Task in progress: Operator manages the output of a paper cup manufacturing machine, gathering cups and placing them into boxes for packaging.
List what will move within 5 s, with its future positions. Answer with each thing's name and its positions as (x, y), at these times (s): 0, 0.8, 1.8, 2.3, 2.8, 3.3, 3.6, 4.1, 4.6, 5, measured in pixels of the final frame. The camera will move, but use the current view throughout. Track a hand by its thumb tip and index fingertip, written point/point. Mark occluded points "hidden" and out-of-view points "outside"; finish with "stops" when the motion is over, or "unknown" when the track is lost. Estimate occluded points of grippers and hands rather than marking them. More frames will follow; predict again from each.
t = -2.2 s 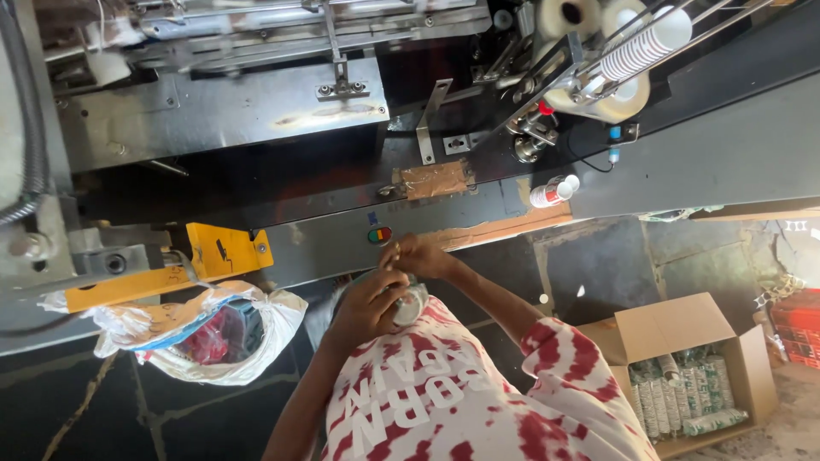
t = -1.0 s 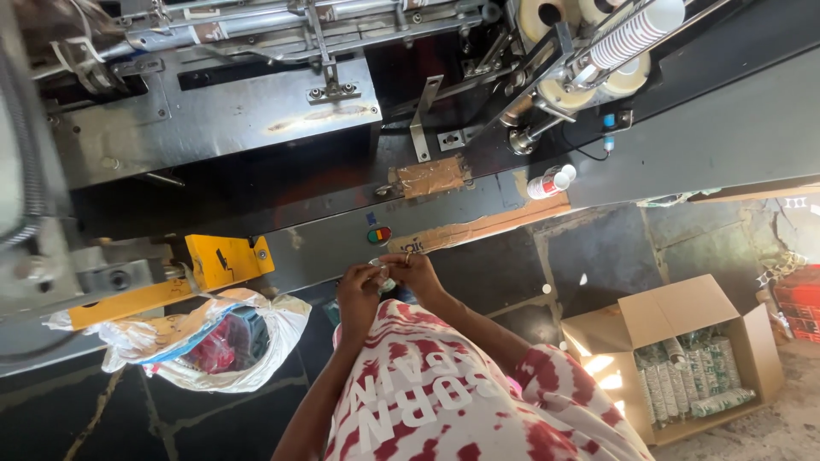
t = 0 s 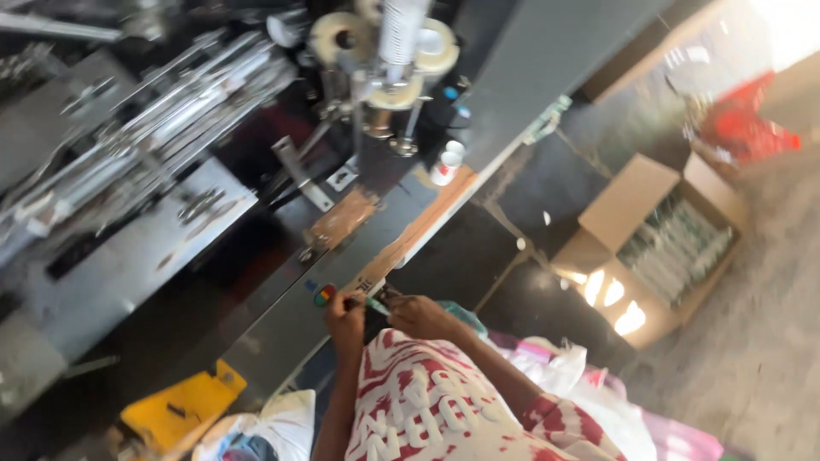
plastic-wrapped stack of paper cups: (382, 305) (561, 253) (654, 287) (645, 300) stops
clear plastic sleeve with green print: (359, 303) (584, 234) (589, 207) (585, 234) (589, 233) (590, 230) (588, 228) (586, 223) (566, 217) (550, 218)
plastic-wrapped stack of paper cups: (709, 256) (709, 256) (709, 256) (705, 256) (658, 285) (654, 293) stops
plastic-wrapped stack of paper cups: (646, 232) (646, 232) (646, 232) (646, 232) (646, 232) (648, 223) (657, 273) (659, 284) stops
left hand: (359, 295)/(356, 296) (585, 235)/(581, 235) (584, 178)/(582, 182) (575, 214)/(574, 215) (585, 217)/(580, 218) (589, 217)/(580, 218) (588, 217)/(579, 219) (586, 213)/(579, 215) (569, 206)/(562, 207) (553, 204)/(547, 205)
right hand: (393, 321)/(403, 320) (589, 253)/(608, 247) (677, 257)/(691, 259) (689, 258)/(696, 259) (641, 260)/(655, 270) (662, 231)/(667, 231) (687, 287)/(687, 282) (660, 244)/(662, 234) (597, 222)/(604, 222) (616, 210)/(624, 210)

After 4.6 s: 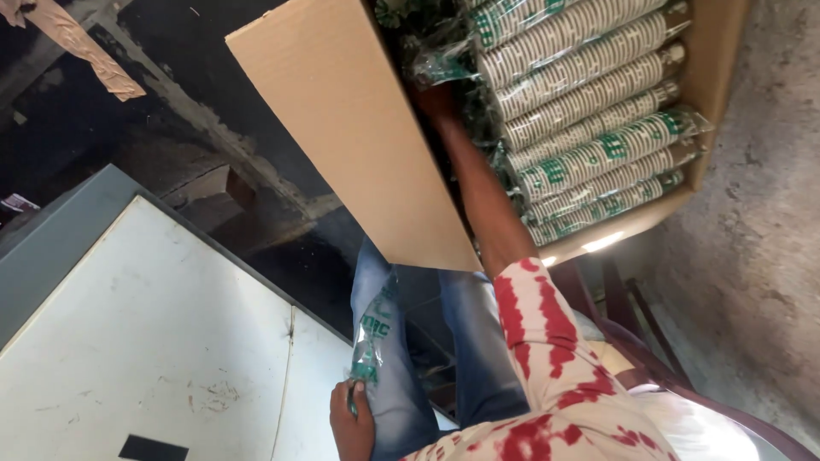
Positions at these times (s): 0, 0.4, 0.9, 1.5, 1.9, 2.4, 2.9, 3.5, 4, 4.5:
clear plastic sleeve with green print: (374, 327) (366, 329) (372, 348) (393, 358) (401, 361) (402, 359) (403, 361) (409, 368) outside outside
plastic-wrapped stack of paper cups: hidden hidden (449, 97) (664, 88) (561, 75) (561, 75) (557, 80) (616, 116) (599, 130) (599, 130)
plastic-wrapped stack of paper cups: hidden hidden (459, 169) (647, 138) (543, 142) (635, 164) (622, 144) stops
left hand: (357, 386)/(356, 388) (347, 390)/(346, 390) (352, 406)/(353, 403) (366, 417)/(366, 418) (373, 420)/(373, 422) (376, 419)/(375, 422) (380, 419)/(379, 419) (386, 430)/(387, 430) outside outside
right hand: (396, 98)/(401, 65) (382, 71)/(389, 43) (452, 152)/(467, 141) (538, 233)/(566, 167) (589, 152)/(576, 119) (626, 190)/(676, 171) (553, 117)/(531, 73) (538, 197)/(514, 172) outside outside

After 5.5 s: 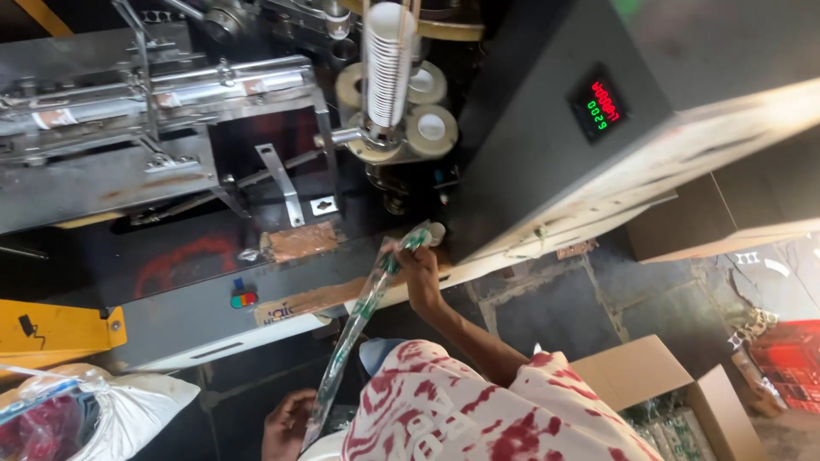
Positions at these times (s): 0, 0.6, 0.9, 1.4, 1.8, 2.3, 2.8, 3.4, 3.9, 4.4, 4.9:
clear plastic sleeve with green print: (360, 316) (305, 248) (266, 273) (203, 313) (182, 336) (214, 314) (221, 323) (220, 324) (241, 333) (232, 329) (224, 328)
tall stack of paper cups: (386, 67) (386, 67) (386, 67) (386, 67) (386, 67) (386, 67) (386, 67) outside (239, 296) (207, 304) (221, 313)
left hand: (313, 407)/(316, 393) (237, 330)/(246, 327) (174, 301)/(173, 311) (185, 320)/(183, 311) (178, 296)/(181, 295) (192, 316)/(183, 303) (204, 323)/(214, 300) (209, 327)/(215, 315) (214, 325)/(213, 293) (224, 331)/(220, 304) (232, 333)/(232, 303)
right hand: (395, 249)/(385, 253) (362, 177)/(356, 176) (307, 245)/(325, 232) (212, 310)/(217, 304) (197, 356)/(210, 351) (237, 294)/(236, 283) (362, 70)/(400, 43) outside (233, 310)/(223, 279) (204, 335)/(208, 281) (238, 335)/(230, 308)

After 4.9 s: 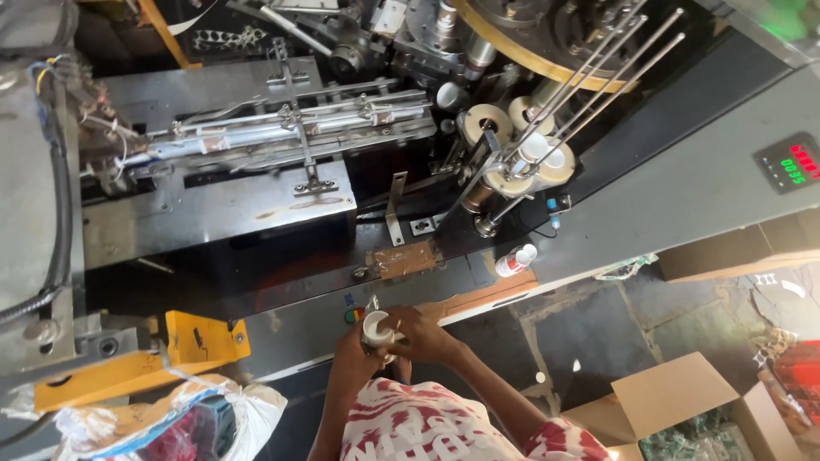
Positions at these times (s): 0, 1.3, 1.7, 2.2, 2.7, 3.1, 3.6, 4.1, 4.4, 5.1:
clear plastic sleeve with green print: (377, 343) (399, 345) (399, 348) (387, 344) (374, 355) (375, 328) (391, 323) (366, 313) (367, 294) (373, 317)
tall stack of paper cups: (378, 329) (381, 335) (381, 336) (382, 335) (371, 345) (376, 344) (385, 343) (367, 315) (372, 288) (377, 320)
short stack of paper cups: (533, 150) (529, 154) (531, 154) (449, 246) (368, 336) hidden hidden hidden hidden hidden
left hand: (387, 348)/(380, 319) (392, 352)/(387, 328) (392, 355)/(386, 328) (389, 352)/(381, 325) (377, 365)/(369, 334) (387, 350)/(364, 302) (396, 357)/(392, 330) (356, 320)/(348, 312) (348, 310)/(352, 302) (363, 312)/(357, 302)
right hand: (389, 350)/(381, 324) (513, 161)/(541, 138) (512, 161)/(539, 140) (589, 132)/(583, 125) (394, 344)/(374, 343) (376, 361)/(378, 345) (403, 268)/(406, 267) (378, 295)/(367, 286) (385, 340)/(383, 337) (370, 306)/(364, 300)

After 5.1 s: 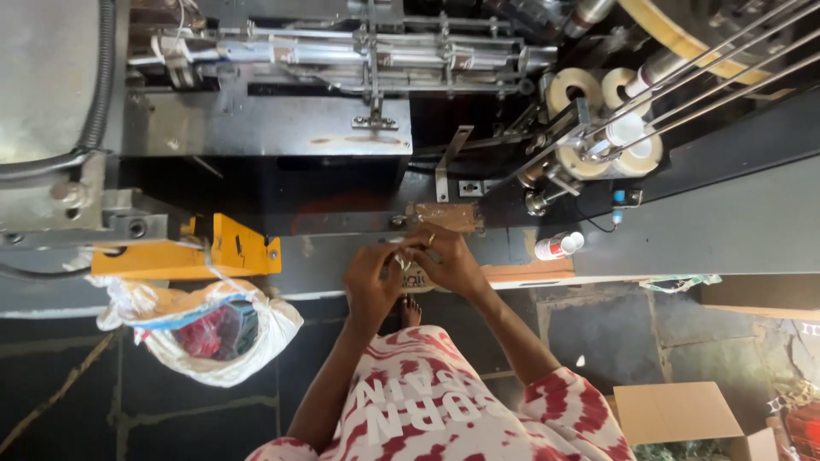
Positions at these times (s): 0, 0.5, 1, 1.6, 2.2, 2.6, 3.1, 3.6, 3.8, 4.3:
clear plastic sleeve with green print: (406, 264) (392, 261) (414, 237) (415, 268) (436, 288) (427, 290) (467, 335) (561, 380) (578, 404) (660, 389)
tall stack of paper cups: (409, 268) (395, 265) (419, 234) (415, 273) (433, 296) (424, 299) (467, 322) (567, 373) (578, 404) (660, 389)
left hand: (397, 257)/(394, 246) (383, 256)/(385, 245) (395, 256)/(394, 246) (400, 255)/(408, 259) (439, 279)/(442, 285) (438, 264)/(444, 278) (504, 390)/(509, 380) (560, 440)/(584, 442) (609, 397)/(604, 387) (677, 410)/(669, 402)
right hand: (405, 253)/(401, 245) (395, 252)/(400, 244) (400, 258)/(413, 248) (407, 270)/(407, 249) (458, 251)/(467, 263) (476, 237)/(497, 232) (485, 314)/(470, 314) (548, 379)/(551, 374) (601, 409)/(596, 412) (613, 457)/outside

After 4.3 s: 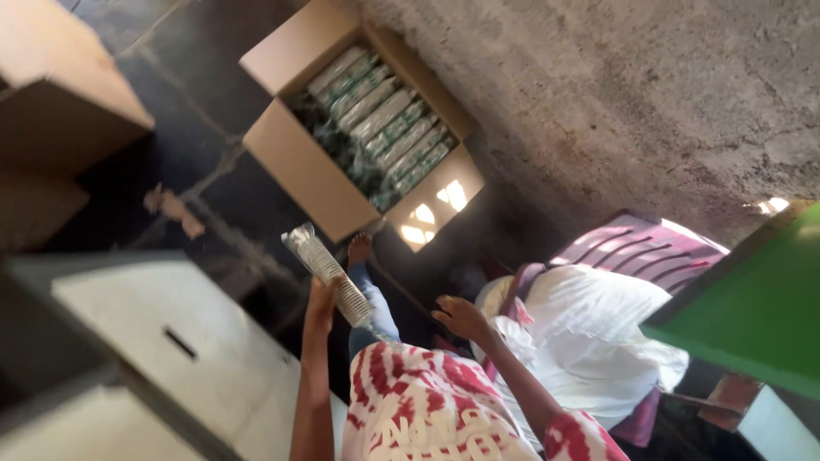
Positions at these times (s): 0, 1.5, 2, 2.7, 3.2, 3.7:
clear plastic sleeve with green print: (328, 275) (373, 112) (373, 112) hidden hidden hidden
tall stack of paper cups: (328, 275) (373, 112) (373, 112) hidden hidden hidden
left hand: (342, 275)/(337, 270) (352, 163)/(342, 151) (397, 298)/(389, 293) (465, 439)/(463, 436) outside outside
right hand: (434, 315)/(439, 304) (395, 315)/(390, 326) (444, 369)/(428, 374) outside outside outside

